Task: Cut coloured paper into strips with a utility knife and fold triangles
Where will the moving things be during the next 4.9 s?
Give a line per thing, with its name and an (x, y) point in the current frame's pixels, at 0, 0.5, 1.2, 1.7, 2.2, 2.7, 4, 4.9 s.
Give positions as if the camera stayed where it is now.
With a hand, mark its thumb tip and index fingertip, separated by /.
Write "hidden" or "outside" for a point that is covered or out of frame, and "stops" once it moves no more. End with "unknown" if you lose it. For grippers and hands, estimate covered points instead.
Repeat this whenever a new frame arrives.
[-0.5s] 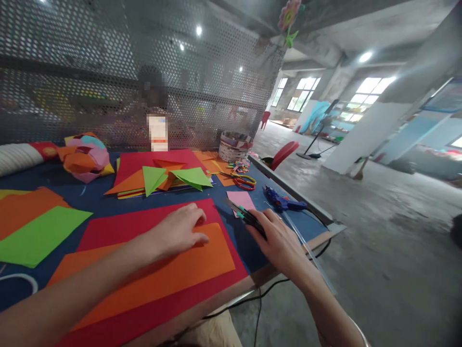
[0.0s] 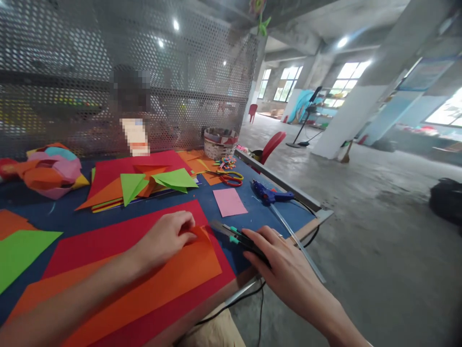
black and green utility knife: (240, 240) (247, 269) (254, 280) (251, 295) (246, 303) (243, 307) (209, 331) (203, 326)
folded orange paper sheet: (134, 284) (134, 285) (134, 289) (131, 290) (129, 290) (127, 288) (122, 289) (128, 285)
left hand: (200, 233)/(191, 233) (196, 235)/(196, 229) (210, 263)/(224, 244) unknown
right hand: (248, 250)/(241, 232) (260, 281)/(244, 259) (268, 297)/(252, 272) (270, 315)/(240, 284) (263, 327)/(236, 290) (261, 334)/(233, 293) outside/(200, 319) outside/(192, 306)

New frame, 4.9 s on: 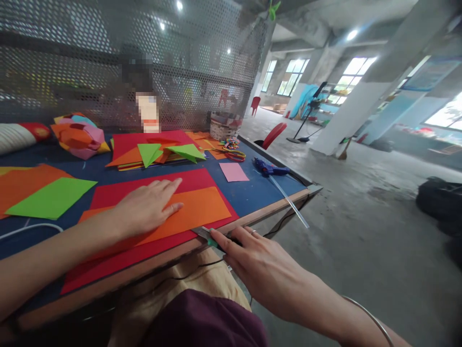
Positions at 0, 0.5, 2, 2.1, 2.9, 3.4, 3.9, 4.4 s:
black and green utility knife: (217, 241) (222, 236) (212, 247) (211, 247) (202, 258) (202, 257) (214, 240) (222, 226)
folded orange paper sheet: (155, 220) (146, 245) (144, 245) (145, 245) (145, 245) (145, 244) (163, 223) (179, 215)
left hand: (180, 204)/(177, 180) (173, 217)/(179, 195) (195, 226)/(205, 205) (194, 226)/(204, 205) (194, 226)/(204, 205) (183, 215)/(173, 185) (191, 192)/(185, 187) (203, 204)/(210, 189)
right hand: (234, 260)/(208, 229) (238, 250)/(214, 228) (232, 264)/(204, 239) (230, 265)/(203, 240) (222, 269)/(193, 248) (221, 269)/(191, 248) (233, 254)/(205, 229) (234, 236)/(213, 220)

